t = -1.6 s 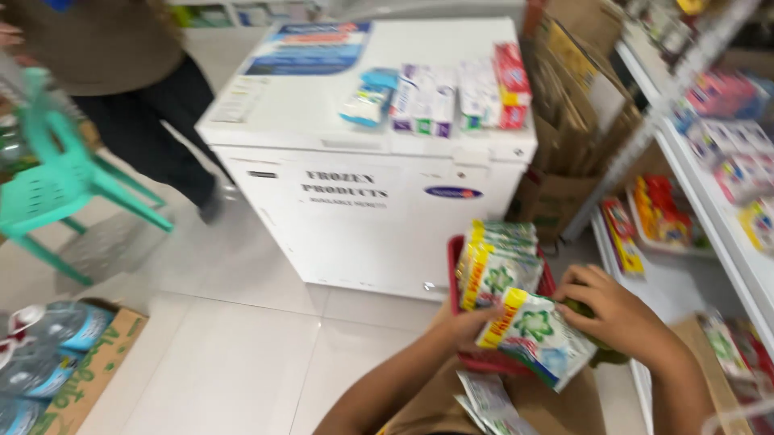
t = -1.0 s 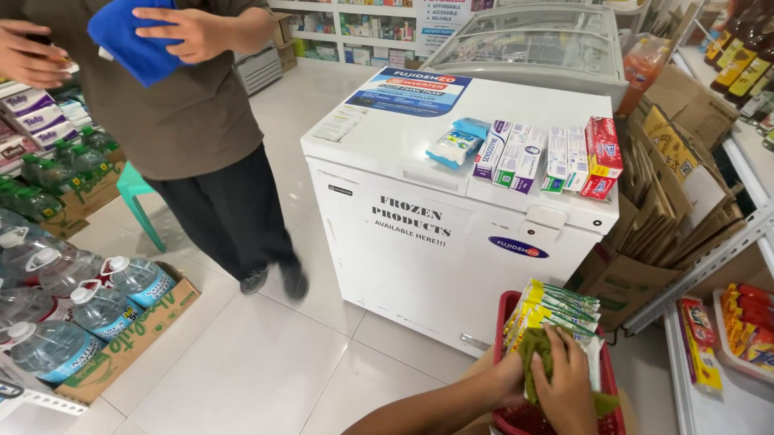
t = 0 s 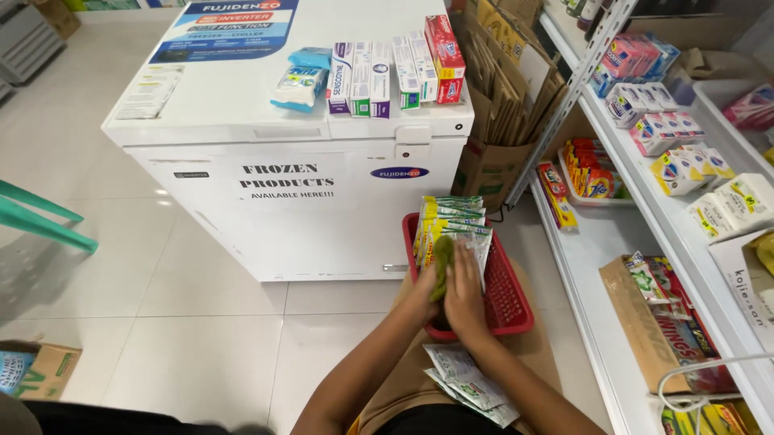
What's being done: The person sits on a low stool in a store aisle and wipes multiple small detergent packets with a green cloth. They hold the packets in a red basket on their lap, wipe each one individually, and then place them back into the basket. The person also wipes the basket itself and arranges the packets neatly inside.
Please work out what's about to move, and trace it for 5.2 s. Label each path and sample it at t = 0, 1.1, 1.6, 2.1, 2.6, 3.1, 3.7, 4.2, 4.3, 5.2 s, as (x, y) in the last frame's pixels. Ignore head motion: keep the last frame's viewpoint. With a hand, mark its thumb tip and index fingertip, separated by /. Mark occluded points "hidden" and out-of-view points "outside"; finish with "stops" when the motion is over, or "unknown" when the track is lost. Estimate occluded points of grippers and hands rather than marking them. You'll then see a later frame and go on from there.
green cloth: (441, 266) (517, 271) (509, 288) (497, 258) (502, 332) (495, 317) (502, 254) (541, 227) (550, 221) (450, 237)
Ariel detergent packet: (467, 256) (485, 282) (481, 290) (463, 269) (467, 266) (457, 258) hidden hidden hidden hidden
Ariel detergent packet: (464, 375) (464, 375) (464, 375) (464, 375) (478, 392) (478, 339) (478, 293) (470, 270) (465, 268) (448, 266)
left hand: (447, 257)/(459, 249) (475, 282)/(479, 284) (480, 288)/(478, 283) (468, 288)/(465, 281) (471, 290)/(472, 284) (465, 283)/(465, 280) (445, 253)/(464, 264) (457, 268)/(461, 265) (455, 265)/(462, 263) (457, 271)/(462, 243)
right hand: (450, 269)/(456, 242) (539, 218)/(541, 215) (506, 292)/(496, 267) (498, 248)/(491, 223) (453, 371)/(450, 347) (461, 369)/(456, 345) (504, 271)/(501, 251) unknown

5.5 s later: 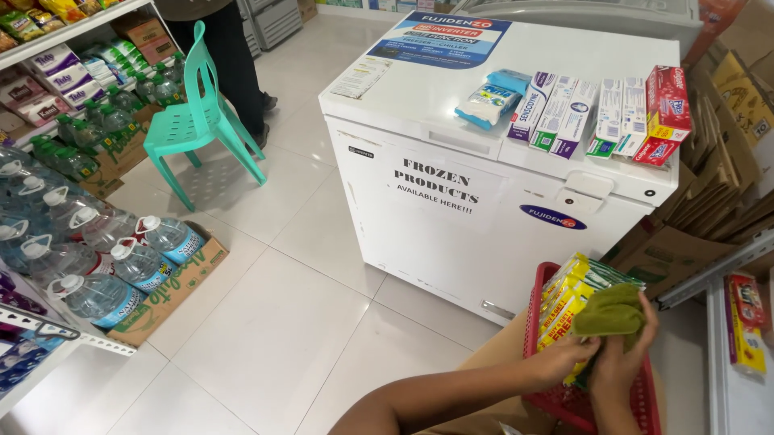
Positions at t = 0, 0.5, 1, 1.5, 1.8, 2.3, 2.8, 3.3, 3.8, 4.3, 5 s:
green cloth: (612, 314) (602, 318) (602, 318) (640, 328) (650, 331) (663, 347) (657, 368) (682, 383) (556, 393) (557, 380) (554, 378)
Ariel detergent packet: (580, 338) (579, 350) (577, 347) (575, 335) (581, 343) (591, 337) (604, 344) (597, 374) (608, 376) (609, 376) (611, 350)
stack of Ariel detergent packets: (588, 280) (588, 280) (588, 280) (588, 280) (588, 280) (588, 280) (588, 280) (588, 280) (624, 324) (623, 327) (610, 309)
left hand: (592, 344)/(603, 337) (571, 329)/(578, 340) (571, 327)/(579, 340) (566, 319)/(580, 316) (571, 326)/(578, 340) (560, 320)/(564, 328) (570, 332)/(559, 305) (581, 356)/(582, 322) (602, 343)/(636, 337) (616, 340)/(627, 320) (611, 321)/(638, 321)
right hand: (614, 320)/(639, 296) (606, 329)/(627, 311) (606, 329)/(630, 312) (636, 337)/(658, 322) (620, 330)/(634, 318) (652, 342)/(671, 339) (638, 356)/(656, 349) (644, 375)/(683, 387) (550, 401)/(551, 397) (550, 405)/(554, 386) (558, 397)/(560, 374)

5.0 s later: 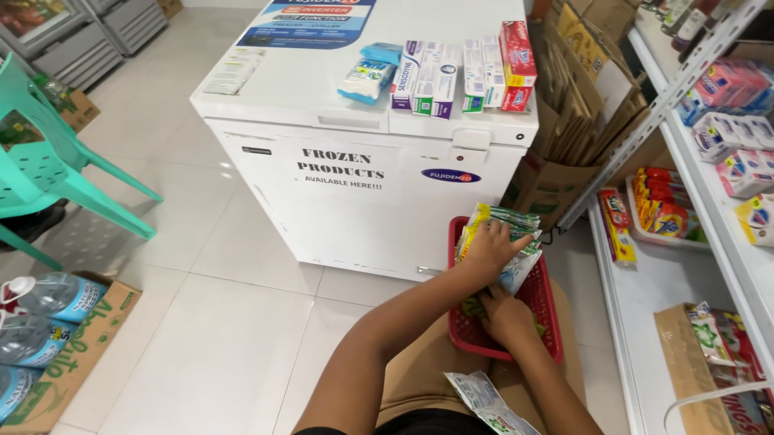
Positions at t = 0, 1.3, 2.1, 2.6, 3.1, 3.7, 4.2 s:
green cloth: (478, 306) (497, 279) (538, 261) (535, 254) (444, 238) (469, 230) (491, 279)
Ariel detergent packet: (513, 266) (477, 251) (475, 232) (475, 232) hidden hidden hidden
Ariel detergent packet: (490, 405) (490, 405) (499, 407) (464, 278) (448, 265) (455, 260) (454, 250)
stack of Ariel detergent packets: (503, 231) (487, 212) (502, 190) stops
left hand: (510, 241)/(528, 235) (464, 250)/(462, 205) (472, 409)/(502, 396) (430, 255)/(445, 253) (456, 235)/(465, 236) (442, 242)/(448, 238) (439, 255)/(441, 241)
right hand: (484, 321)/(482, 301) (516, 272)/(518, 257) (569, 260)/(568, 243) (564, 255)/(563, 235) (449, 250)/(450, 216) (494, 237)/(498, 189) (469, 237)/(482, 220)

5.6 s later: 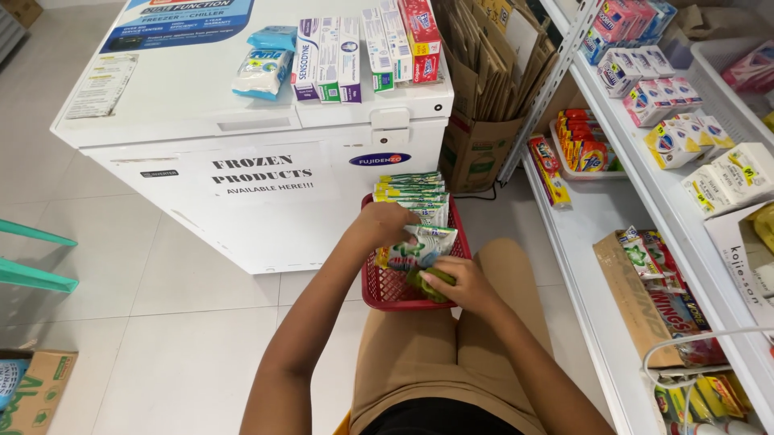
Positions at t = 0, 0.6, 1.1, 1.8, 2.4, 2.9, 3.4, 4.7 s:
green cloth: (431, 282) (431, 246) (333, 36) (326, 34) stops
Ariel detergent packet: (417, 247) (396, 234) (396, 234) (405, 240) (434, 239) (417, 243) (411, 233) (417, 224)
stack of Ariel detergent packets: (412, 197) (412, 197) (412, 197) (412, 197) (412, 197) (412, 197) (393, 188) (414, 187)
left hand: (410, 240)/(414, 226) (415, 250)/(423, 211) (316, 20)/outside (400, 216)/(380, 210) (417, 260)/(427, 227) (408, 255)/(402, 216) (411, 248)/(392, 207) (387, 179)/(380, 175)
right hand: (426, 276)/(435, 283) (449, 253)/(455, 233) (402, 323)/(402, 297) (401, 314)/(401, 300) (407, 299)/(403, 285) (433, 249)/(439, 210) (420, 245)/(415, 204) (407, 255)/(408, 247)

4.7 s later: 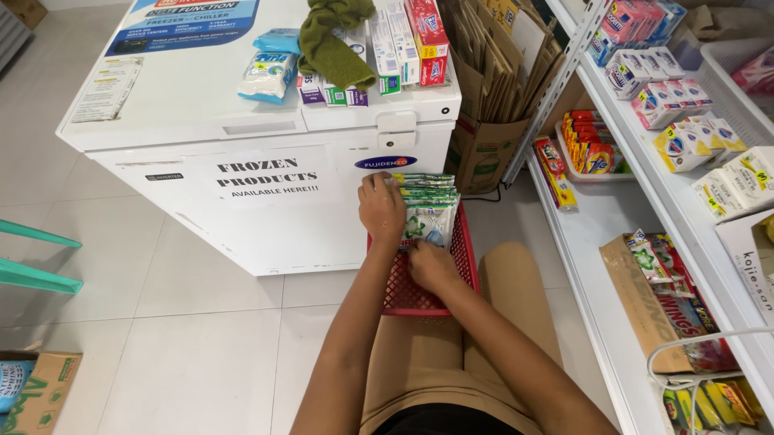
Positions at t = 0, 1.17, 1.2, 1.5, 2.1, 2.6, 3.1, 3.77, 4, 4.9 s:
red plastic basket: (423, 260) (423, 260) (423, 260) (423, 260) (430, 260) (488, 255) (491, 250) (496, 253) (496, 251) (488, 254)
Ariel detergent packet: (424, 228) (422, 231) (422, 231) (419, 234) (429, 241) (501, 238) (506, 232) (503, 247) (506, 254) (503, 274)
stack of Ariel detergent packets: (426, 193) (415, 190) (415, 190) (416, 192) (521, 187) (521, 187) (521, 187) (527, 192) (528, 194) (515, 205)
left hand: (394, 184)/(388, 179) (374, 186)/(379, 185) (375, 185)/(380, 183) (362, 189)/(370, 184) (391, 215)/(391, 209) (501, 243)/(503, 198) (492, 234)/(478, 197) (472, 243)/(473, 209) (490, 252)/(476, 207) (506, 270)/(516, 216)
right hand: (414, 259)/(415, 251) (449, 171)/(443, 167) (448, 169)/(442, 165) (465, 188)/(462, 171) (467, 275)/(470, 253) (523, 286)/(530, 260) (525, 284)/(534, 260) (530, 285)/(536, 262) (531, 284)/(536, 260) (525, 286)/(527, 263)

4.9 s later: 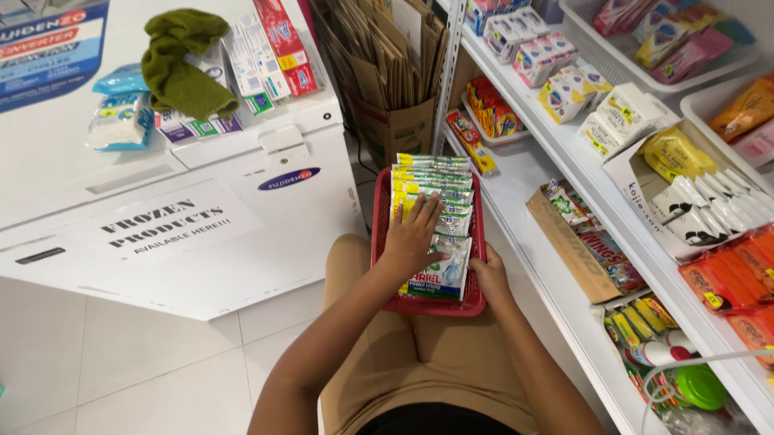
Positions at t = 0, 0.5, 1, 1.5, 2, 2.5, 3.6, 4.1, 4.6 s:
stack of Ariel detergent packets: (433, 195) (432, 193) (430, 195) (430, 194) (427, 197) (425, 201) (427, 207) (429, 204) (425, 209)
left hand: (445, 258)/(441, 203) (441, 265)/(431, 211) (427, 216)/(428, 181) (423, 203)/(431, 170) (415, 212)/(424, 195) (437, 225)/(433, 215) (441, 256)/(436, 246) (430, 248)/(432, 228) (424, 260)/(423, 248)

